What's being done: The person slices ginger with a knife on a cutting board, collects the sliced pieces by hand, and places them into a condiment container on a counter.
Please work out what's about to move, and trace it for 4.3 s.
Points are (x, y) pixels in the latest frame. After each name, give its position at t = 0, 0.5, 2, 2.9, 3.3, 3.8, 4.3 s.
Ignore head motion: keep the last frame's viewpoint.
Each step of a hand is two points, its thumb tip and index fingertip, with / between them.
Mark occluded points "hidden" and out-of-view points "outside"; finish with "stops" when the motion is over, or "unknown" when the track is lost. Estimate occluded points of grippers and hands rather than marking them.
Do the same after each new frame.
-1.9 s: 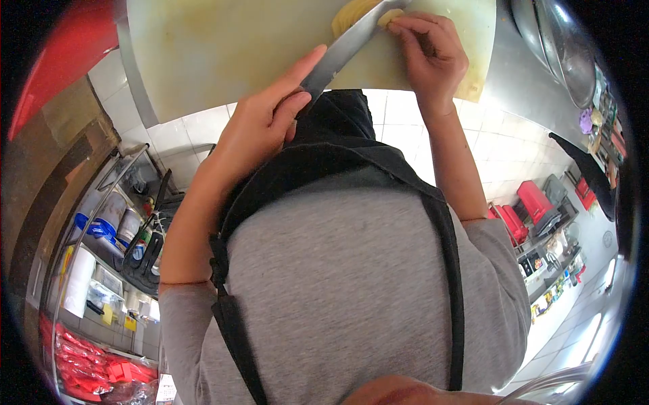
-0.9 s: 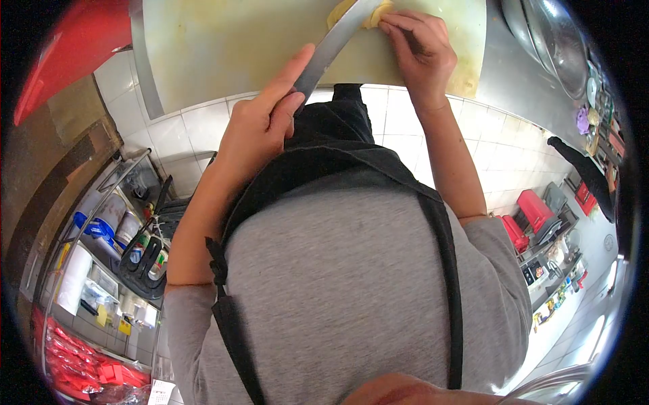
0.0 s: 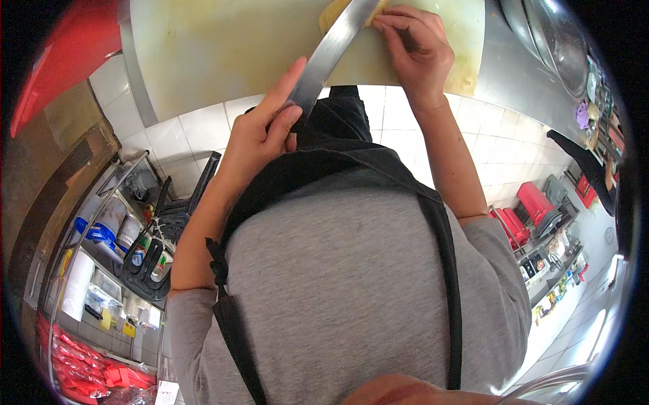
large kitchen knife: (324, 59) (327, 58) (334, 55) (288, 41) (291, 50) stops
yellow sliced ginger: (348, 14) (346, 14) (343, 13) (328, 18) (328, 25) stops
left hand: (297, 112)/(301, 64) (303, 103)/(307, 57) (297, 111)/(308, 68) (241, 128)/(257, 71) (236, 144)/(265, 92) (238, 138)/(266, 78) (248, 132)/(274, 75)
right hand: (383, 23)/(384, 19) (385, 22)/(384, 19) (381, 22)/(379, 16) (340, 18)/(334, 8) (337, 15)/(335, 10) stops

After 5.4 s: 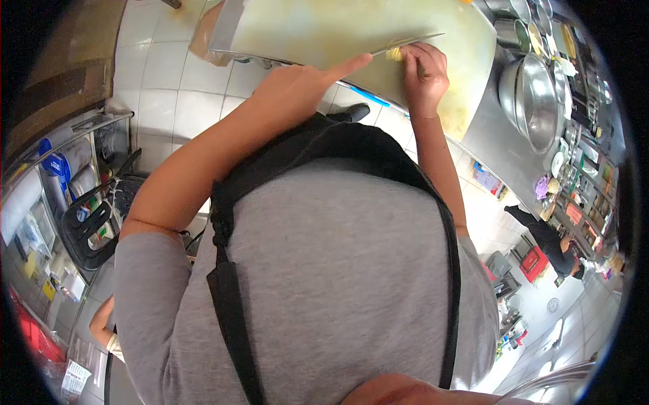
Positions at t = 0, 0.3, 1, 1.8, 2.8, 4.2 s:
left hand: (314, 88)/(365, 60) (306, 88)/(361, 61) (309, 88)/(363, 63) (317, 89)/(362, 60) (317, 87)/(368, 61) (324, 81)/(380, 57)

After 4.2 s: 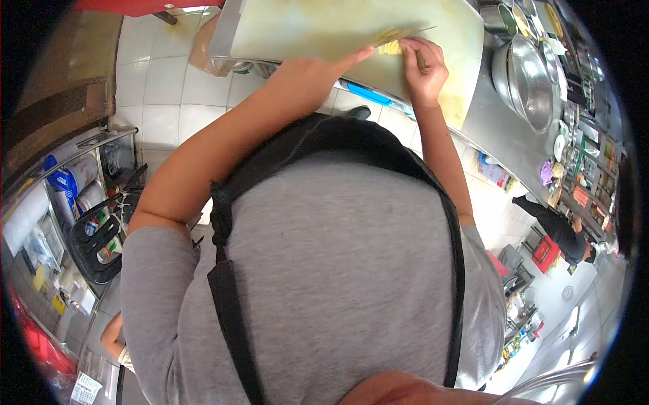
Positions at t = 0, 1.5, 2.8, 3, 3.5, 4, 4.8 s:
left hand: (322, 76)/(372, 48) (339, 71)/(386, 49) (332, 72)/(379, 47) (322, 75)/(369, 51) (317, 85)/(363, 59) (319, 84)/(373, 55) (321, 83)/(372, 58)

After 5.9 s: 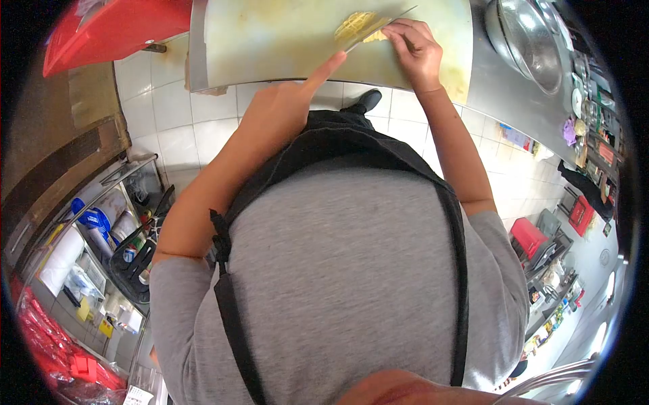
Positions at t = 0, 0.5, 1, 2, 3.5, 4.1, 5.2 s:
large kitchen knife: (359, 40) (363, 35) (359, 44) (361, 39) (374, 35) (364, 45) (375, 37)
left hand: (295, 99)/(336, 58) (306, 87)/(344, 48) (301, 99)/(342, 56) (310, 94)/(346, 55) (324, 82)/(364, 45) (315, 96)/(350, 57) (326, 84)/(365, 46)

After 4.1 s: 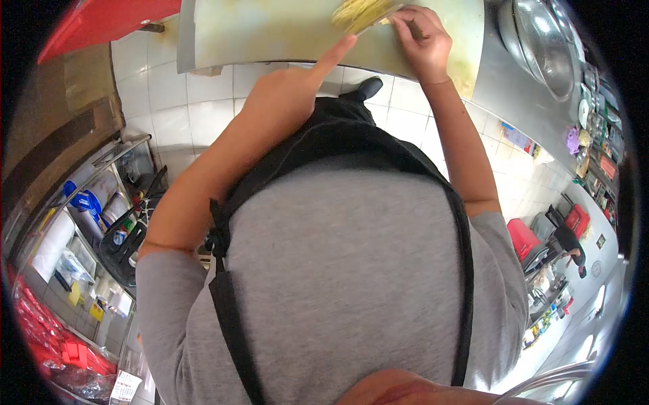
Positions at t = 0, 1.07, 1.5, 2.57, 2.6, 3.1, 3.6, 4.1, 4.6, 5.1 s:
large kitchen knife: (365, 26) (378, 18) (369, 27) (383, 20) (382, 18) (379, 20) (369, 28) (380, 25) (386, 22) (378, 27)
yellow sliced ginger: (360, 13) (365, 8) (367, 10) (371, 10) stops
left hand: (308, 78)/(348, 38) (320, 66)/(365, 28) (296, 87)/(345, 44) (320, 60)/(373, 22) (317, 61)/(372, 21) (313, 63)/(368, 25) (307, 73)/(353, 36) (322, 62)/(373, 29) (321, 66)/(372, 28) (311, 74)/(361, 35)
right hand: (397, 17)/(398, 14) (401, 17)/(402, 12) (403, 18)/(404, 13) (404, 19)/(406, 16) (404, 19)/(406, 16) (406, 20)/(408, 18) (406, 21)/(410, 18) (404, 22)/(406, 18) (406, 24)/(410, 20) (408, 24)/(411, 22)

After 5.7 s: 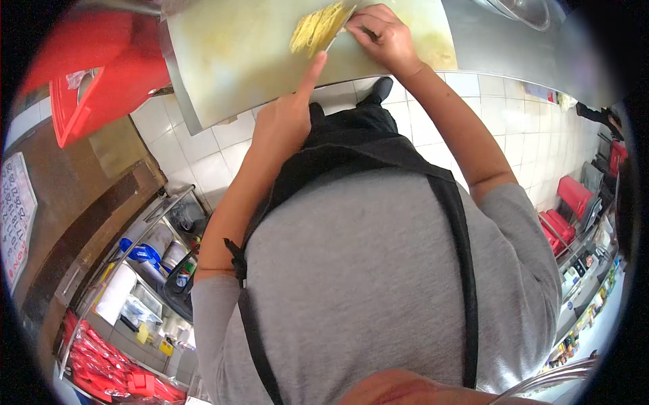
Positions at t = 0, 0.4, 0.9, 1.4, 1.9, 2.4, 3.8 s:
large kitchen knife: (331, 44) (330, 43) (327, 43) (318, 49) (327, 42) (330, 43) (192, 134)
yellow sliced ginger: (317, 28) (318, 29) (317, 29) (314, 31) (314, 31) (314, 31) (301, 38)
left hand: (300, 96)/(322, 49) (295, 100)/(320, 52) (291, 109)/(315, 59) (290, 109)/(309, 63) (296, 104)/(312, 55) (295, 106)/(317, 60) (189, 204)/(157, 172)
right hand: (354, 26)/(354, 23) (352, 27)/(351, 21) (351, 29)/(353, 24) (354, 33)/(349, 27) (356, 34)/(349, 27) (356, 34)/(350, 28) (315, 50)/(280, 27)

